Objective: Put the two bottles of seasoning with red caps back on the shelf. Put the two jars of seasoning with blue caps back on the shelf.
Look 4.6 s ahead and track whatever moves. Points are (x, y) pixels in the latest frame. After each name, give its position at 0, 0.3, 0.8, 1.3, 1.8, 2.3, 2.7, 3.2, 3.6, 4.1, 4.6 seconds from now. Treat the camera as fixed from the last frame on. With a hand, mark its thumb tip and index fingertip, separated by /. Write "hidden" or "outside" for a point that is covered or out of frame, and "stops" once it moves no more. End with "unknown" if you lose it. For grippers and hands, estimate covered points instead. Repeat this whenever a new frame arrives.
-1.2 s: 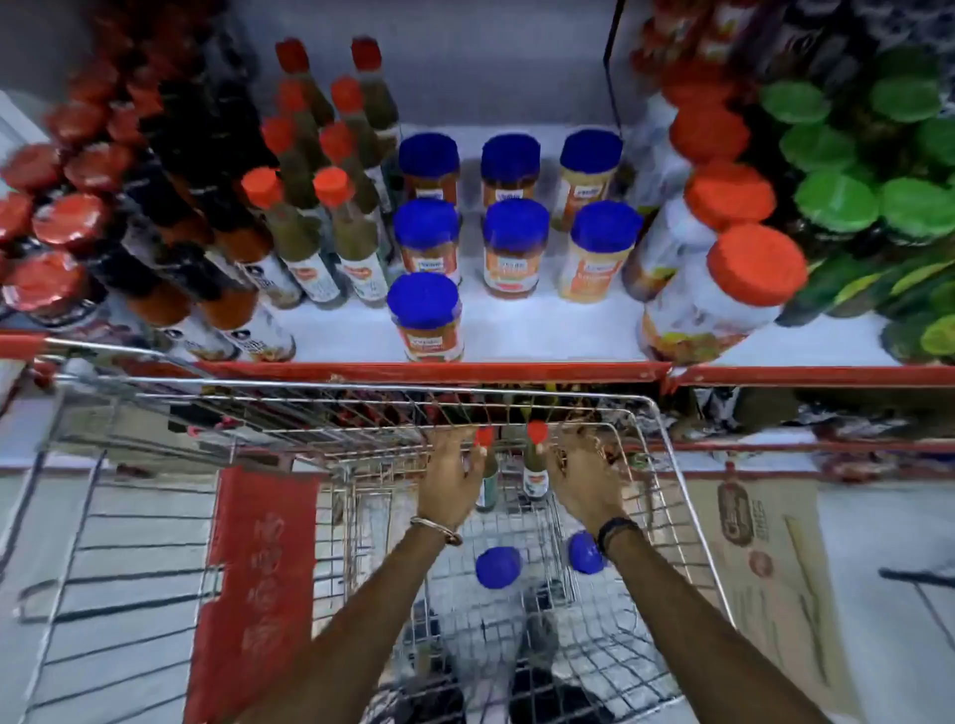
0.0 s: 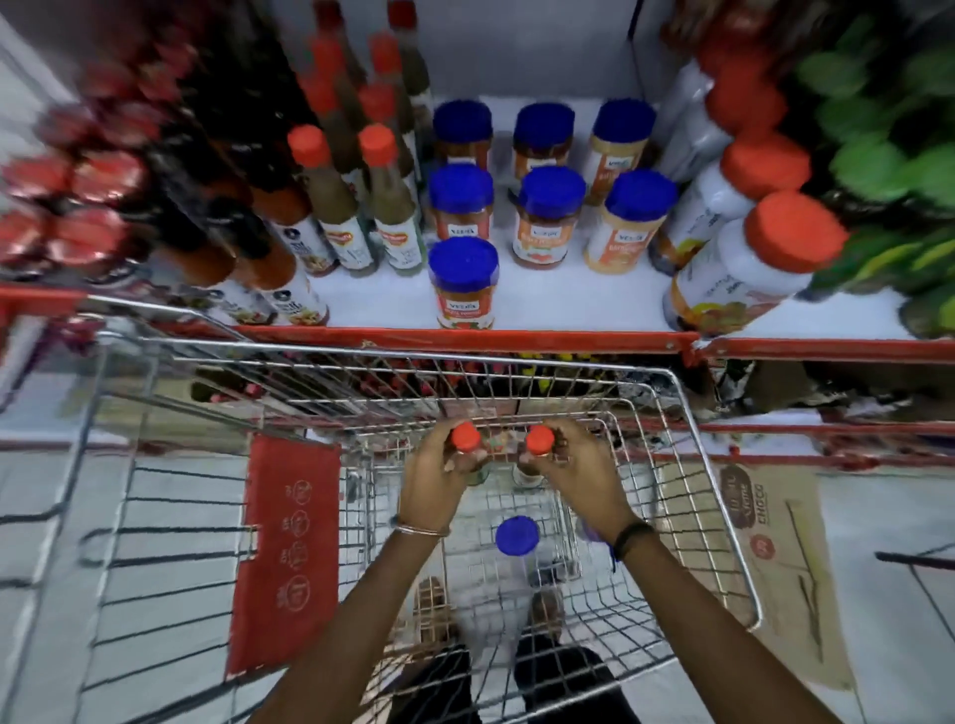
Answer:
red-capped green sauce bottle: (472, 457) (399, 402) (320, 258) (339, 258) stops
red-capped green sauce bottle: (533, 458) (478, 409) (389, 254) (394, 255) stops
blue-capped orange seasoning jar: (518, 543) (518, 543) (518, 543) (518, 543) (518, 543) (523, 535) (528, 528) (553, 397) (573, 272) (563, 284) (568, 283)
blue-capped pale seasoning jar: (592, 531) (592, 531) (592, 531) (592, 531) (592, 531) (590, 524) (595, 518) (672, 382) (644, 275) (623, 284) (632, 283)
left hand: (488, 449)/(469, 425) (418, 386)/(388, 347) (327, 224)/(289, 193) (342, 237)/(301, 195) (449, 398)/(438, 366) (538, 570)/(513, 508) (524, 550)/(523, 502) (565, 433)/(565, 358) (565, 296)/(592, 215) (563, 291)/(573, 227) (317, 243)/(268, 178)
right hand: (524, 458)/(537, 432) (459, 393)/(483, 365) (350, 212)/(404, 200) (355, 221)/(407, 211) (493, 411)/(517, 390) (598, 558)/(585, 494) (607, 542)/(597, 495) (658, 417)/(681, 349) (643, 294)/(658, 225) (630, 300)/(637, 227) (475, 270)/(490, 236)

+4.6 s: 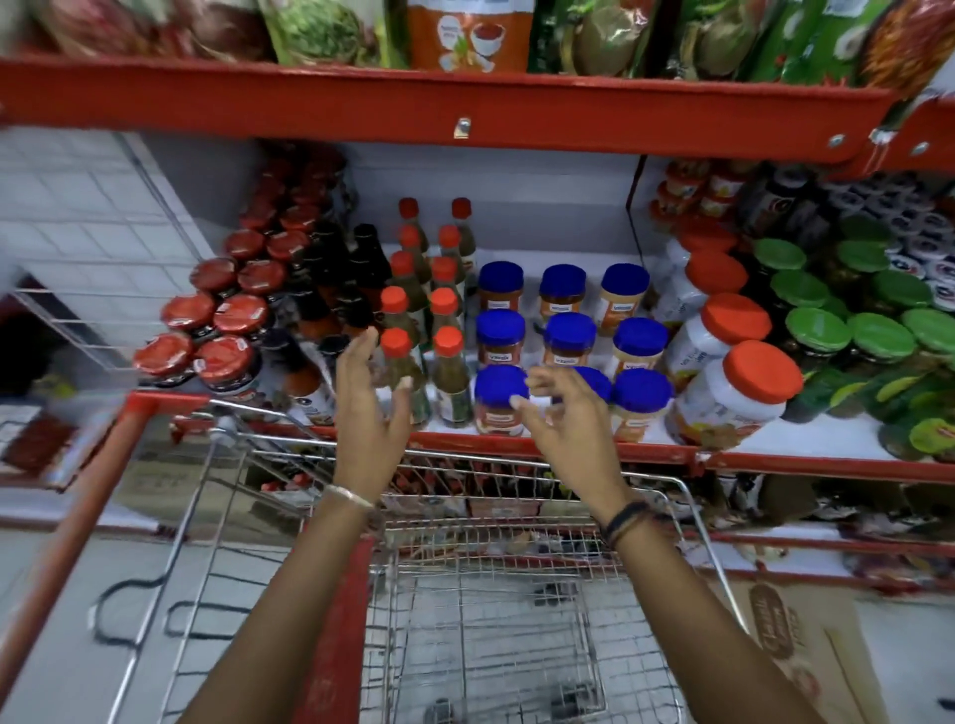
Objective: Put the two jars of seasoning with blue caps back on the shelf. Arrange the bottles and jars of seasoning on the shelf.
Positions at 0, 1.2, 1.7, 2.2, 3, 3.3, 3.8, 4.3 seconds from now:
left hand: (403, 375)/(376, 331) (411, 367)/(396, 335) (410, 370)/(394, 343) (416, 391)/(385, 358) (576, 454)/(572, 389) (572, 460)/(563, 393) (570, 455)/(558, 415) (643, 468)/(633, 399)
right hand: (516, 397)/(527, 371) (430, 368)/(445, 353) (433, 376)/(440, 364) (438, 378)/(455, 354) (613, 428)/(607, 409) (614, 414)/(601, 395) (648, 433)/(611, 419) (707, 408)/(667, 397)

